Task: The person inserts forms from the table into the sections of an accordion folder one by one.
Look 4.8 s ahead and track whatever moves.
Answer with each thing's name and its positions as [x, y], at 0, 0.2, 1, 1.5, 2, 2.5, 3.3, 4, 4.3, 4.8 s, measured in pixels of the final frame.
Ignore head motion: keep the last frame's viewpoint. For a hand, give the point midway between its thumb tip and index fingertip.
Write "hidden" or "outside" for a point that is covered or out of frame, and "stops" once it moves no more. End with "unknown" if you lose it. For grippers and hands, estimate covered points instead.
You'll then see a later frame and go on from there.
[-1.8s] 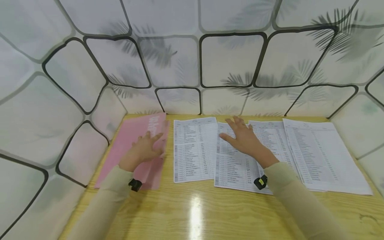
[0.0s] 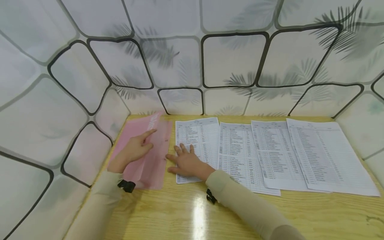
left hand: [156, 135] [152, 135] [144, 131] [131, 126] [129, 125] [133, 126] [136, 127] stops

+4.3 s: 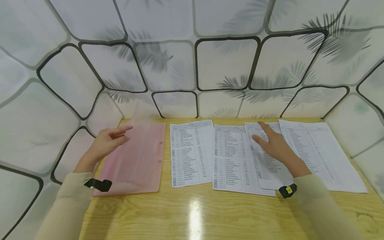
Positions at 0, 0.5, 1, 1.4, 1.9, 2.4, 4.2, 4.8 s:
white printed form: [322, 155] [322, 155] [322, 155] [322, 155] [319, 155] [318, 155] hidden [262, 141]
right hand: [255, 128] [293, 132] [330, 138] [342, 146] [337, 153] [336, 156] unknown

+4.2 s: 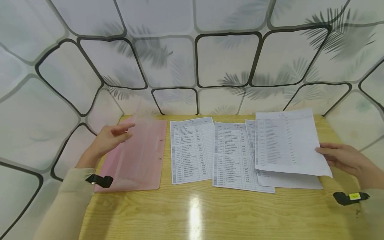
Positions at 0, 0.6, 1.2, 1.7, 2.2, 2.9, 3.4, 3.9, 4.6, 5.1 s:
pink translucent accordion folder: [133, 153] [133, 153] [134, 154] [134, 154] [134, 153] [134, 154] [130, 154] [125, 155] [124, 157] [123, 157]
white printed form: hidden [263, 139] [239, 140] [216, 141] [198, 140] [179, 134] [167, 134] [160, 135] [158, 138] [152, 139]

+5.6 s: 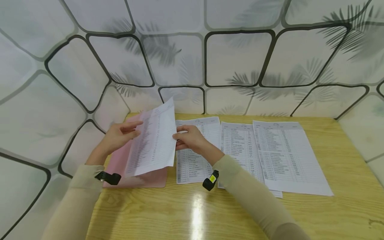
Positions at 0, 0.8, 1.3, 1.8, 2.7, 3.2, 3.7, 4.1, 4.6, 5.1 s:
pink translucent accordion folder: [127, 155] [131, 154] [132, 153] [133, 154] [134, 153] stops
white printed form: [154, 139] [148, 141] [145, 141] [142, 143] stops
right hand: [173, 134] [165, 139] [160, 142] [154, 145] [149, 147] [155, 143] [181, 137] [209, 134] [240, 134] [275, 139]

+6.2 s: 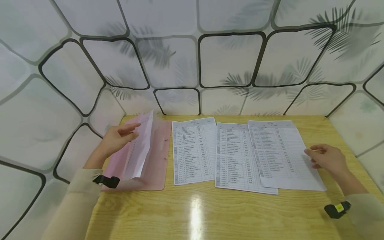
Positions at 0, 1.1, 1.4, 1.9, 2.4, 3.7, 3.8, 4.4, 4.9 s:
white printed form: [283, 155] [284, 154] [284, 154] [285, 155] [280, 151] [244, 143] [241, 142] [218, 142] [200, 142]
right hand: [309, 149] [305, 156] [305, 155] [307, 154] [306, 153] [266, 142] [263, 142] [241, 138] [224, 137]

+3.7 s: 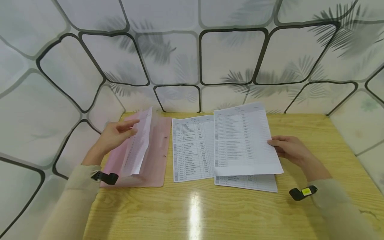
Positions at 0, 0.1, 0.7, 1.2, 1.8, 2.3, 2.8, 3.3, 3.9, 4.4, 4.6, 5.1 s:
white printed form: [244, 141] [241, 141] [218, 140] [200, 140] [186, 138] [178, 137] [172, 140] [167, 140] [161, 142] [158, 143] [156, 143] [153, 144]
right hand: [266, 141] [263, 140] [241, 136] [224, 135] [211, 133] [202, 133] [197, 133] [189, 135] [181, 138] [179, 139] [176, 140] [170, 141]

